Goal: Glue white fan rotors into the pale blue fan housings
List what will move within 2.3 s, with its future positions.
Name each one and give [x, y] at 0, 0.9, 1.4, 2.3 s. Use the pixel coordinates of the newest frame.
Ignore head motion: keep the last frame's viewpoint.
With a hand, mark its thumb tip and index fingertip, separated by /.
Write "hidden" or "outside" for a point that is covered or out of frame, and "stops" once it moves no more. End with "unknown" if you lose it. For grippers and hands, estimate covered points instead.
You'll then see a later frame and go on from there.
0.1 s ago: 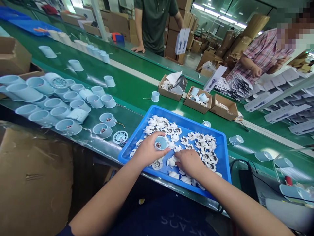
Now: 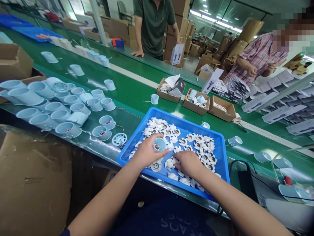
pale blue fan housing: [159, 145] [160, 144] [161, 145] [158, 139]
left hand: [167, 150]/[164, 137] [168, 149]/[163, 137] [168, 150]/[164, 139] [165, 147]/[158, 132]
right hand: [175, 165]/[176, 159] [176, 161]/[178, 159] [180, 164]/[178, 158] [198, 164]/[193, 164]

